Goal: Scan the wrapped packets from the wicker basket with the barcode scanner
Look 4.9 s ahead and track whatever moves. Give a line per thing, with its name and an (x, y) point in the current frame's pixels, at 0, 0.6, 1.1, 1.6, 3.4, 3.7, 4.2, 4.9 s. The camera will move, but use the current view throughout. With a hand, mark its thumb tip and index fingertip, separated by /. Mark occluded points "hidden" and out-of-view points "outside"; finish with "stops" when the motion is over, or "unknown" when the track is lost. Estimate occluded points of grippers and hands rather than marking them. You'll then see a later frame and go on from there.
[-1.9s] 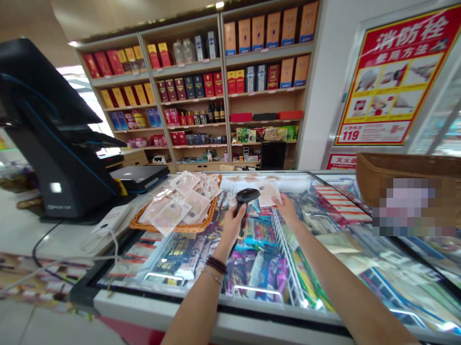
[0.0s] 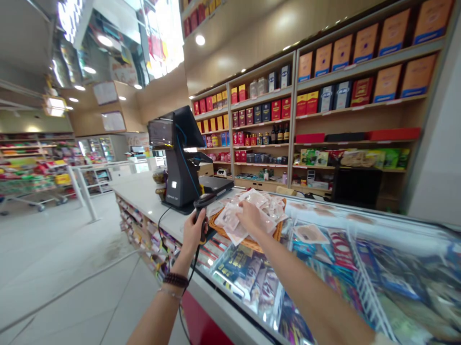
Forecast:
black handheld barcode scanner: (204, 203) (226, 204) (292, 211) (306, 231) (277, 204) (244, 191) (206, 201) (268, 204)
clear-wrapped pale pink packet: (233, 213) (242, 218) hidden hidden hidden hidden hidden hidden
clear-wrapped pale pink packet: (310, 234) (310, 234) (310, 234) (327, 234) hidden (291, 191) (249, 200) (249, 200)
left hand: (207, 209)/(206, 218) (230, 209)/(228, 219) (298, 216)/(292, 228) (312, 235)/(307, 247) (282, 210)/(278, 222) (249, 196)/(246, 209) (210, 206)/(209, 217) (272, 208)/(270, 221)
right hand: (239, 213)/(237, 207) (258, 201)/(257, 198) (328, 227)/(335, 229) (330, 241)/(336, 246) unknown

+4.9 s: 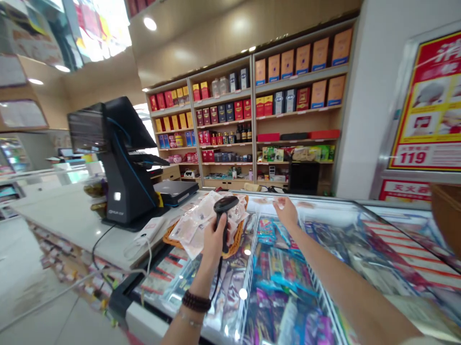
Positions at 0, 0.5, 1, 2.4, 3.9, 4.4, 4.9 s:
black handheld barcode scanner: (224, 208) (256, 219) (259, 223) (276, 230) (247, 214) (174, 206) (170, 218)
clear-wrapped pale pink packet: hidden hidden hidden (296, 232) hidden (229, 189) (213, 197)
left hand: (227, 213)/(228, 226) (258, 223)/(260, 238) (261, 230)/(261, 235) (281, 239)/(276, 250) (248, 223)/(247, 231) (177, 214)/(177, 227) (171, 227)/(172, 240)
right hand: (275, 204)/(278, 201) (291, 199)/(302, 197) (264, 201)/(274, 199) (304, 231)/(303, 224) unknown

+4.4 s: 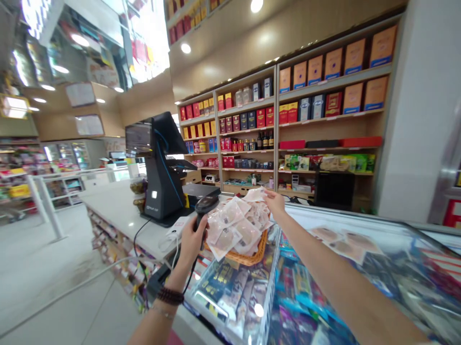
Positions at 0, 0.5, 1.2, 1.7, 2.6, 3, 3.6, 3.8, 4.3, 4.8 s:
black handheld barcode scanner: (205, 207) (201, 218) (240, 210) (310, 233) (313, 245) (313, 246) (311, 241) (313, 242) (312, 241) (286, 227)
clear-wrapped pale pink packet: (255, 196) (239, 202) stops
clear-wrapped pale pink packet: (349, 250) (349, 250) (349, 250) (349, 250) (344, 251) (337, 251) (341, 246) (341, 246) (342, 247) (294, 215)
left hand: (208, 215)/(207, 227) (202, 227)/(201, 239) (244, 217)/(241, 230) (316, 241)/(309, 253) (319, 252)/(311, 264) (320, 253)/(313, 264) (315, 249)/(310, 261) (317, 250)/(311, 263) (316, 250)/(310, 263) (290, 236)/(287, 246)
right hand: (261, 195)/(261, 191) (245, 199)/(244, 193) (288, 202)/(287, 197) unknown

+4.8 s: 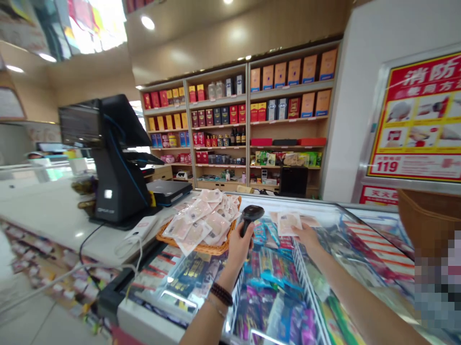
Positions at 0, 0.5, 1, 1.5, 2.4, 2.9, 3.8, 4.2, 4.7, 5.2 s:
black handheld barcode scanner: (251, 216) (181, 201) (177, 207) (210, 201) (261, 223) (262, 225) (273, 226) (273, 227) (255, 213) (177, 198)
clear-wrapped pale pink packet: (257, 204) (229, 186) (203, 197) hidden hidden hidden hidden hidden hidden hidden
clear-wrapped pale pink packet: (283, 217) (283, 217) (283, 217) (281, 219) (278, 221) (284, 223) (298, 228) (297, 228) (298, 226) (232, 186)
left hand: (253, 222)/(251, 232) (184, 208)/(185, 222) (180, 214)/(179, 228) (213, 207)/(211, 220) (265, 228)/(261, 240) (267, 231)/(264, 239) (273, 233)/(269, 244) (273, 234)/(270, 246) (257, 221)/(252, 231) (180, 204)/(180, 218)

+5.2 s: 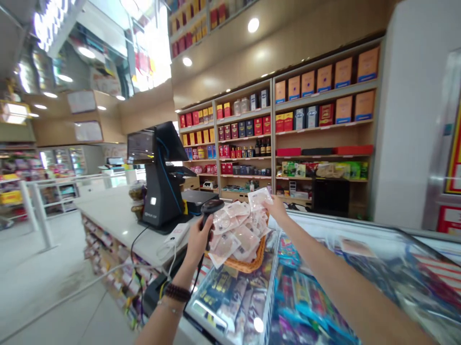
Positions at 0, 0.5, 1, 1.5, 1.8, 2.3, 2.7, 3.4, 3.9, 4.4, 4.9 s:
black handheld barcode scanner: (211, 209) (195, 216) (205, 216) (237, 215) (285, 222) (297, 245) (300, 246) (314, 251) (315, 251) (315, 250) (259, 220)
clear-wrapped pale pink packet: (260, 199) (227, 211) (221, 221) hidden hidden hidden hidden hidden hidden hidden hidden
clear-wrapped pale pink packet: (356, 247) (356, 247) (356, 247) (356, 247) (355, 246) (354, 245) (344, 245) (344, 254) (345, 253) (344, 253) (298, 216)
left hand: (214, 215)/(212, 228) (197, 223)/(196, 235) (206, 223)/(205, 236) (241, 222)/(238, 235) (289, 230)/(284, 241) (302, 250)/(298, 263) (306, 252)/(300, 265) (316, 259)/(309, 273) (317, 260)/(310, 274) (319, 261)/(312, 272) (261, 228)/(257, 240)
right hand: (261, 202)/(263, 195) (231, 213)/(231, 213) (228, 219)/(225, 217) (269, 206)/(266, 204) (346, 227)/(345, 219) (353, 245)/(368, 245) (347, 253)/(351, 244) (348, 260)/(347, 252) (348, 259)/(348, 252) (347, 258)/(348, 252) (298, 221)/(299, 218)

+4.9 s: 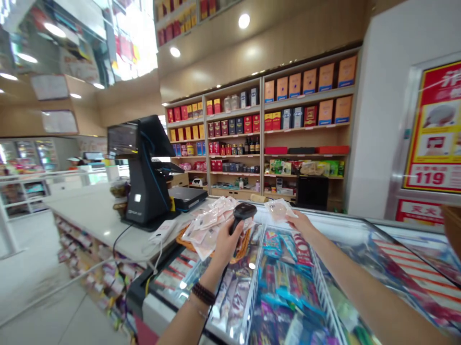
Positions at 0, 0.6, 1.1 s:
black handheld barcode scanner: (243, 214) (182, 217) (180, 225)
clear-wrapped pale pink packet: (280, 210) (217, 207) (213, 210)
left hand: (244, 220)/(241, 232) (184, 223)/(183, 236) (184, 229)/(183, 243)
right hand: (280, 214)/(281, 212) (224, 206)/(225, 200) (223, 208)/(222, 204)

